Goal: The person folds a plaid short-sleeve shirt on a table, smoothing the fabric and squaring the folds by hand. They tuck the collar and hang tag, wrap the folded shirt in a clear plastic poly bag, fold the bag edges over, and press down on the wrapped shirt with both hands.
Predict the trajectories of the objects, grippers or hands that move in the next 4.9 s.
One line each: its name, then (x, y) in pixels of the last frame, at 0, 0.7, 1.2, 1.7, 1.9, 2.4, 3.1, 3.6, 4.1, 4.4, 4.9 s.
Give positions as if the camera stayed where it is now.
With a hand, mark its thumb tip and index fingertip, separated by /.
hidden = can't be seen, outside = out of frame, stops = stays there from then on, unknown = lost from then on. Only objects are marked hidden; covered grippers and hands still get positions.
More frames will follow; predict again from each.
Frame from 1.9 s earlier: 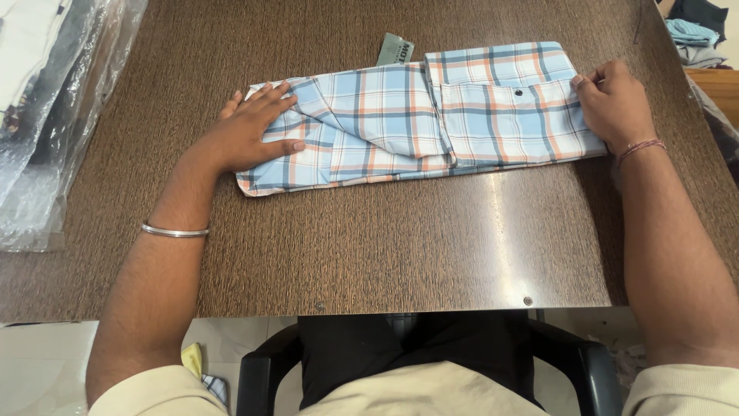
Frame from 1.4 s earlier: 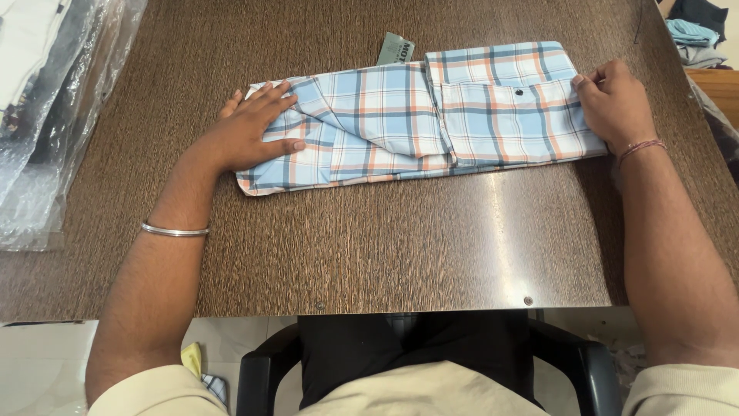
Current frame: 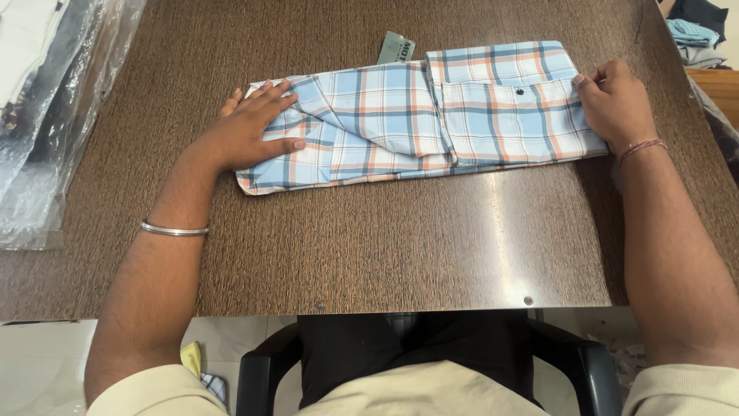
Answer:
right hand: (579, 80)/(595, 83) (581, 81)/(596, 85) (581, 80)/(597, 84) (582, 80)/(599, 84) (583, 80)/(599, 84) (582, 79)/(599, 82) (585, 76)/(602, 81) (593, 79)/(603, 83) (594, 78)/(591, 96) stops

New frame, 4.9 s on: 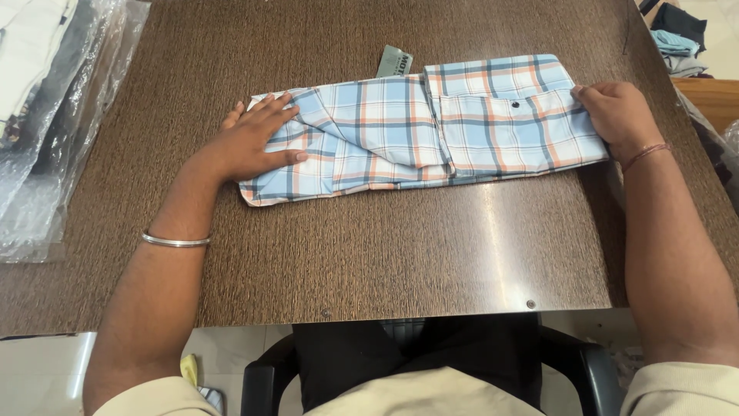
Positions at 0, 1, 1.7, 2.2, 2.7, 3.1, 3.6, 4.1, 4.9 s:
blue plaid shirt with hang tag: (426, 131) (456, 117) (444, 111) (436, 107) (412, 101) (410, 97) (414, 96) (396, 102) (409, 101)
left hand: (304, 158)/(295, 107) (311, 160)/(305, 113) (320, 150)/(310, 98) (327, 149)/(318, 92) (333, 154)/(321, 87) (335, 156)/(321, 88) (334, 157)/(321, 88) (325, 158)/(320, 85) (364, 168)/(360, 99)
right hand: (577, 89)/(573, 104) (606, 41)/(611, 52) unknown

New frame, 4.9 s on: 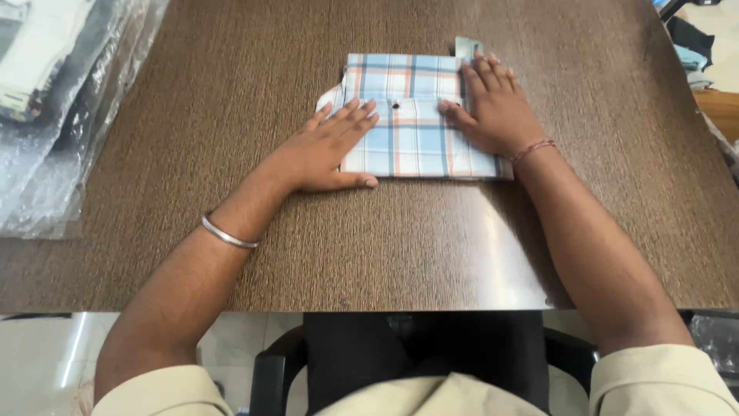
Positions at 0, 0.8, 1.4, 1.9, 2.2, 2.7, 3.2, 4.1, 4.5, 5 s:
blue plaid shirt with hang tag: (421, 118) (420, 119) (419, 121) (422, 121) (422, 119) (422, 145) (421, 156) (420, 153) (420, 149) (416, 148)
left hand: (374, 184)/(372, 113) (374, 185)/(375, 114) (368, 184)/(369, 115) (369, 186)/(372, 116) (373, 189)/(373, 118) (376, 156)/(359, 151) (380, 153)/(376, 96) (374, 147)/(361, 95) (375, 145)/(367, 96) (388, 166)/(388, 105)
right hand: (442, 107)/(465, 64) (440, 134)/(452, 77) (421, 177)/(414, 118) (423, 188)/(410, 128) (428, 186)/(410, 126) (430, 203)/(405, 156) (445, 132)/(458, 85) (446, 132)/(454, 85) (438, 144)/(440, 91) (411, 152)/(419, 97)

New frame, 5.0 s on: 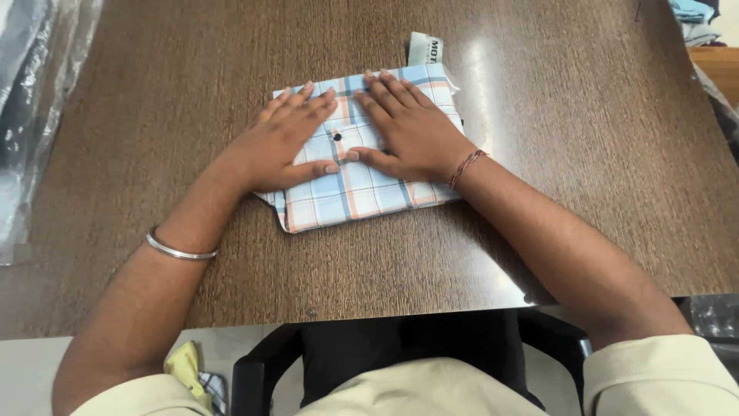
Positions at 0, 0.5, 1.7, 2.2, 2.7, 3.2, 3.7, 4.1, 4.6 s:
blue plaid shirt with hang tag: (364, 147) (367, 149) (370, 151) (372, 151) (382, 153) (380, 150) (373, 128) (367, 129) (373, 125)
left hand: (333, 169)/(330, 101) (335, 170)/(318, 95) (346, 227)/(344, 121) (342, 232)/(336, 122) (337, 233)/(340, 123) (319, 209)/(306, 102) (308, 158)/(266, 73) (252, 90)/(232, 127) (294, 120)/(254, 133)
right hand: (356, 152)/(364, 89) (370, 136)/(393, 76) (346, 201)/(360, 119) (370, 216)/(358, 126) (435, 212)/(408, 108) (466, 200)/(440, 102) (458, 182)/(447, 91) (460, 108)/(469, 81) (453, 106)/(469, 107)

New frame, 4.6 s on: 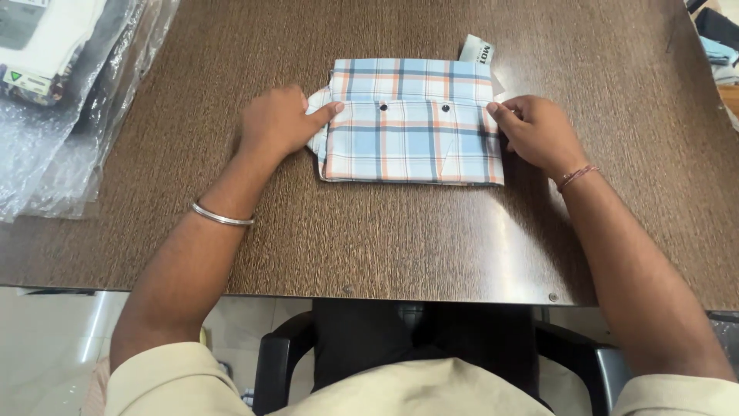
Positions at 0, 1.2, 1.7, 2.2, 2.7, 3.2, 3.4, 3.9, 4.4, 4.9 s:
blue plaid shirt with hang tag: (411, 121) (416, 128) (414, 132) (417, 132) (428, 98) (406, 119) (405, 119) (403, 118) (412, 119) (406, 124)
left hand: (341, 108)/(300, 119) (342, 117)/(332, 89) (341, 118)/(333, 92) (345, 115)/(337, 85) (319, 102)/(300, 72) (313, 150)/(333, 116) (319, 168)/(334, 119) (325, 178)/(336, 115) (324, 140)/(332, 105) (316, 109)/(322, 105)
right hand: (490, 108)/(503, 112) (495, 114)/(495, 131) (491, 122)/(492, 140) (497, 126)/(493, 135) (511, 100)/(509, 93) (497, 138)/(483, 126) (495, 137)/(483, 125) (491, 131)/(481, 123) (492, 144)/(482, 137) (466, 180)/(467, 175)

